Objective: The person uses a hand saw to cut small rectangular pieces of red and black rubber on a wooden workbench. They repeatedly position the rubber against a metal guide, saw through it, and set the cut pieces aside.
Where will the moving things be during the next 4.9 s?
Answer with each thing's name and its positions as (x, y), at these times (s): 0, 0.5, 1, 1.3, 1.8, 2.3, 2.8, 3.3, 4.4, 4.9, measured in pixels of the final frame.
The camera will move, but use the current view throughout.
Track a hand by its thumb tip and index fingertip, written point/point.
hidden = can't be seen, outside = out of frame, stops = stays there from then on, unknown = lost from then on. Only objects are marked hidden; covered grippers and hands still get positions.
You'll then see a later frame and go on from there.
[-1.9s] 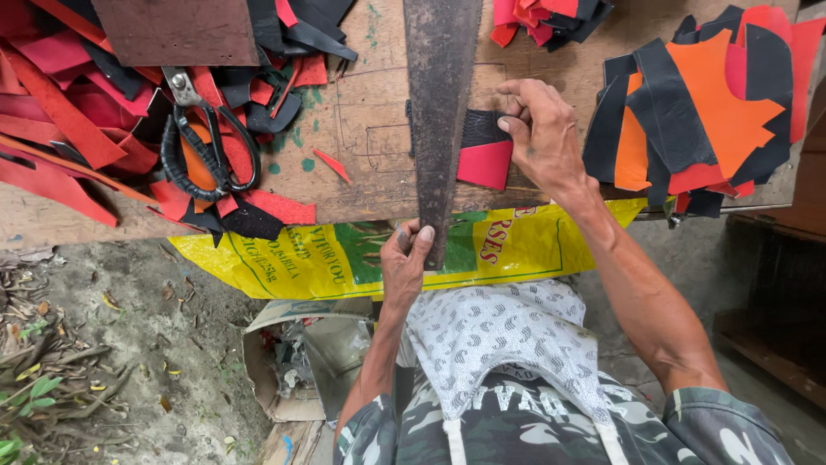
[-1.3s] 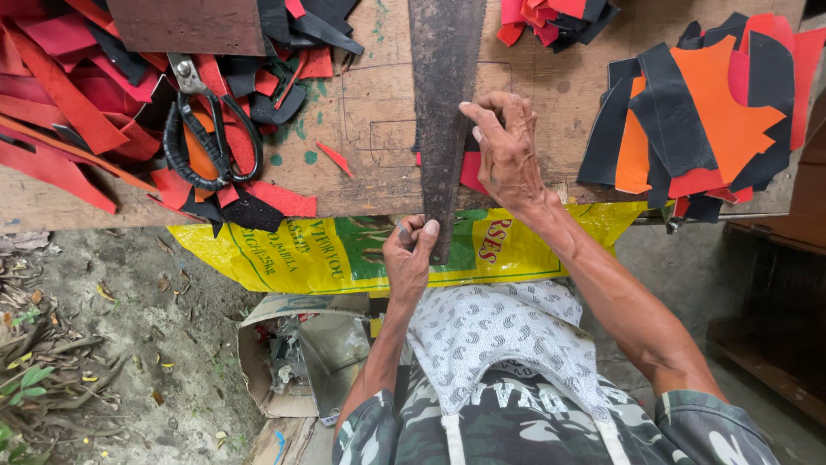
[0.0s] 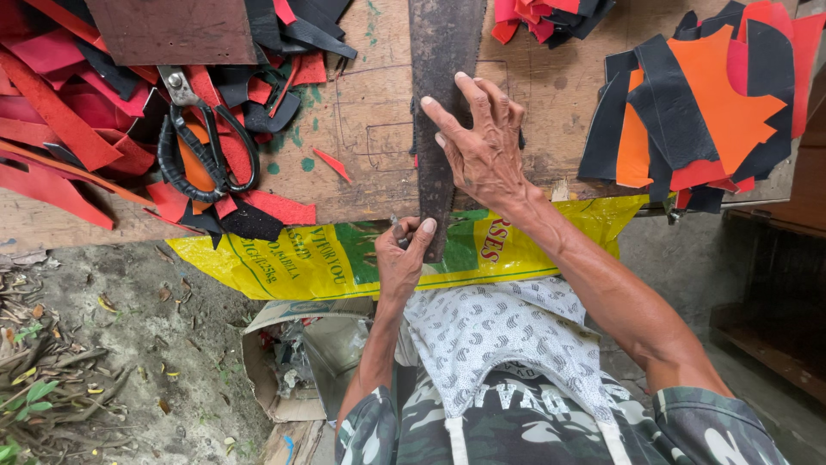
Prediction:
small thin metal knife: (398, 229) (398, 230) (396, 229) (390, 227) (378, 222) (394, 146) (396, 150) (405, 156) (394, 179) (397, 162)
left hand: (431, 222)/(431, 228) (426, 224)/(432, 225) (426, 222)/(432, 225) (362, 240)/(368, 217) (382, 200)/(378, 201) (402, 119)/(404, 116) (404, 120)/(404, 126) (412, 122)/(409, 127) (399, 154)/(399, 151) (404, 128)/(403, 127)
right hand: (442, 138)/(427, 103) (428, 173)/(426, 110) (427, 174)/(425, 110) (430, 177)/(425, 114) (435, 173)/(426, 114) (438, 174)/(426, 107) (438, 171)/(424, 108) (446, 168)/(423, 107) (433, 176)/(422, 112) (439, 174)/(419, 111)

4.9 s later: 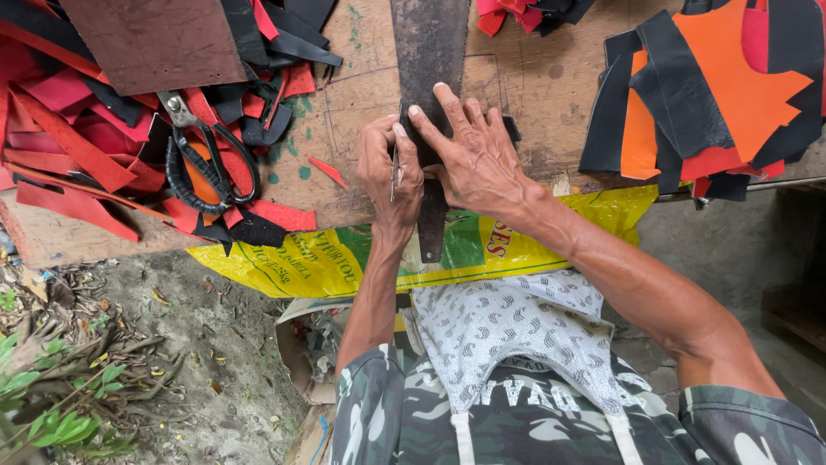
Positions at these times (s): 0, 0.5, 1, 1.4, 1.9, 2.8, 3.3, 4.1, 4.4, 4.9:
hand saw blade without handle: (430, 88) (430, 83) (430, 90) (435, 86) (342, 86) (340, 86) (397, 95) (422, 90) stops
small thin metal knife: (394, 165) (402, 167) (419, 247) (350, 247) (273, 247) (289, 244) (368, 255) (401, 247) (394, 243) (396, 240)
crimson and textured black rubber piece: (511, 129) (511, 129) (511, 129) (511, 129) (456, 141) (444, 144) (438, 133) (449, 132) (450, 130) (460, 92)
left hand: (399, 131)/(398, 130) (403, 126)/(401, 126) (418, 210)/(415, 208) (415, 237)/(416, 230) (313, 235)/(315, 230) (322, 235)/(329, 231) (401, 247)/(405, 249) (427, 232)/(432, 230) (419, 225)/(424, 223) (424, 225)/(426, 224)
right hand: (441, 172)/(414, 110) (442, 166)/(415, 106) (435, 171)/(418, 110) (544, 133)/(538, 107) (506, 142)/(517, 120) (486, 194)/(494, 147) (469, 180)/(458, 137) (464, 182)/(457, 139) (470, 180)/(459, 140) (428, 163)/(413, 108)

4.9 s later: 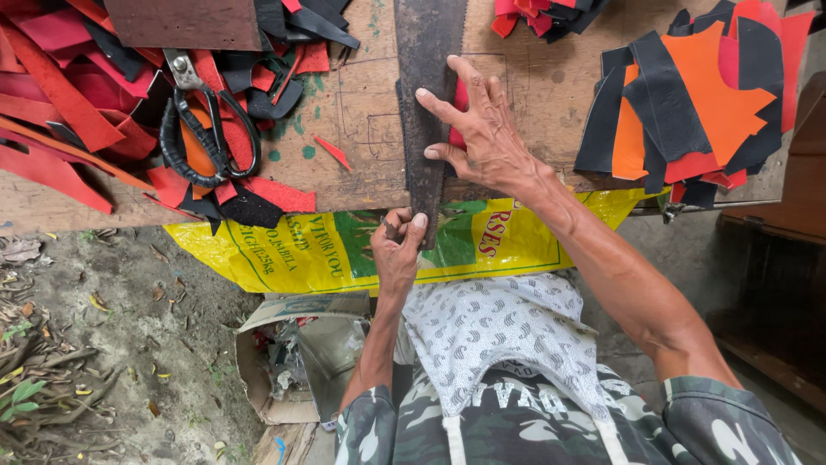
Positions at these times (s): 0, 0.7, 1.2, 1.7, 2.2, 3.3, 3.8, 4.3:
small thin metal knife: (391, 231) (391, 228) (392, 230) (391, 229) hidden (386, 138) (395, 137) (403, 137)
left hand: (421, 217)/(422, 217) (422, 216)/(423, 220) (423, 217)/(422, 219) (423, 215)/(423, 218) (367, 219)/(383, 205) (396, 98)/(399, 109) (403, 100)/(401, 112) (409, 98)/(405, 107)
right hand: (431, 154)/(423, 97) (432, 152)/(421, 94) (432, 156)/(416, 95) (429, 171)/(415, 96) (433, 169)/(421, 94) stops

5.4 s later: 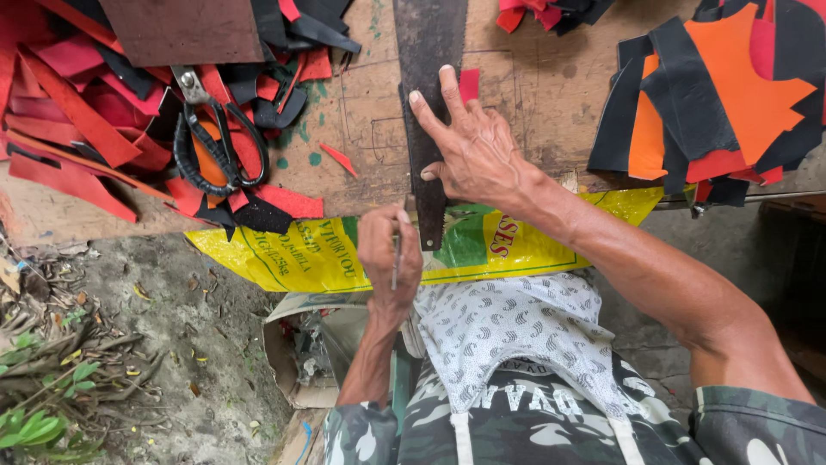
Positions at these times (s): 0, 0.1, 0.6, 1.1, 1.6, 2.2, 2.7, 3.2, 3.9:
hand saw blade without handle: (430, 78) (430, 78) (430, 77) (429, 78) (431, 82) (419, 76) (340, 72) (333, 79) (343, 75)
small thin metal knife: (398, 248) (389, 206) (392, 146) (399, 135) (421, 254) (325, 238) (255, 227) stops
crimson and textured black rubber piece: (469, 87) (469, 87) (469, 87) (469, 87) (469, 87) (469, 87) (469, 87) (435, 114) (459, 141)
left hand: (403, 211)/(402, 218) (392, 174)/(395, 174) (399, 103)/(399, 121) (404, 104)/(397, 116) (421, 213)/(418, 216) (420, 235)/(422, 232) (277, 198)/(283, 206) (273, 196)/(282, 210) (285, 199)/(293, 212)
right hand: (431, 178)/(416, 95) (432, 180)/(416, 98) (436, 175)/(416, 97) (439, 172)/(415, 95) (435, 176)/(418, 96) (490, 164)/(486, 139) (501, 156)/(495, 134) (410, 192)/(404, 162) (495, 192)/(473, 114)

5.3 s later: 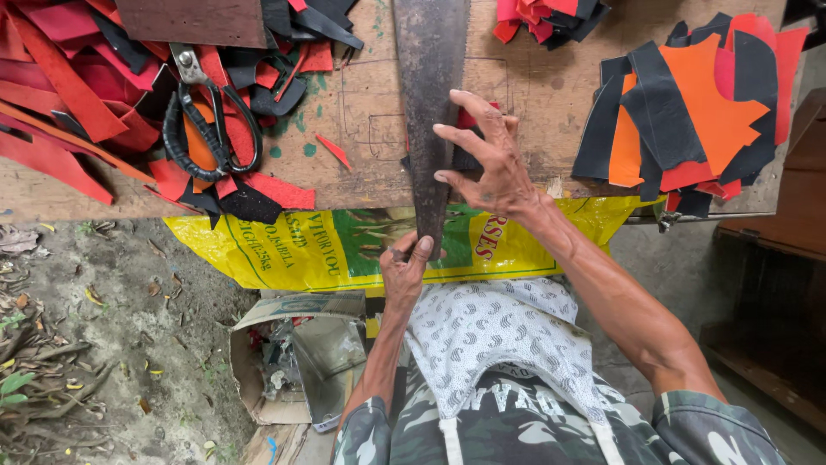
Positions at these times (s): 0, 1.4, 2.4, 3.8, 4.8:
small thin metal knife: hidden hidden (393, 147) (414, 243) (396, 166)
left hand: (427, 241)/(434, 235) (362, 231)/(372, 210) (405, 119)/(405, 121) (419, 203)/(416, 207) (405, 129)/(404, 134)
right hand: (442, 182)/(438, 134) (435, 184)/(431, 123) (437, 179)/(429, 112) stops

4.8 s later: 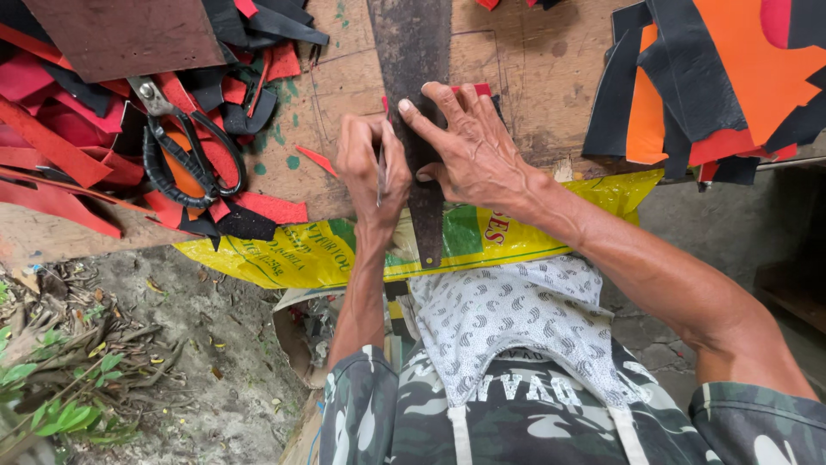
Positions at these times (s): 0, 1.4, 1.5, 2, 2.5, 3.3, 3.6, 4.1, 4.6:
hand saw blade without handle: (414, 83) outside outside outside outside (314, 44) (316, 47) (322, 41) (315, 24)
small thin metal knife: (381, 168) (309, 227) (306, 219) (308, 209) (312, 220) (303, 226) (304, 225) (310, 222) (313, 215)
crimson and textured black rubber piece: (439, 127) (630, 101) (669, 86) (699, 70) stops
bright red and smooth black rubber piece: hidden outside outside outside (491, 48) (435, 117) stops
left hand: (385, 126)/(384, 133) (336, 205)/(341, 202) (335, 200)/(341, 198) (342, 192)/(348, 191) (341, 204)/(350, 206) (327, 199)/(345, 208) (327, 200)/(346, 210) (331, 195)/(351, 207) (337, 194)/(356, 205)
right hand: (428, 174)/(407, 104) (659, 91)/(696, 11) (737, 52)/outside outside (555, 108)/(559, 55) (454, 129)/(479, 35) (453, 86)/(472, 39) (723, 300)/outside (776, 369)/outside

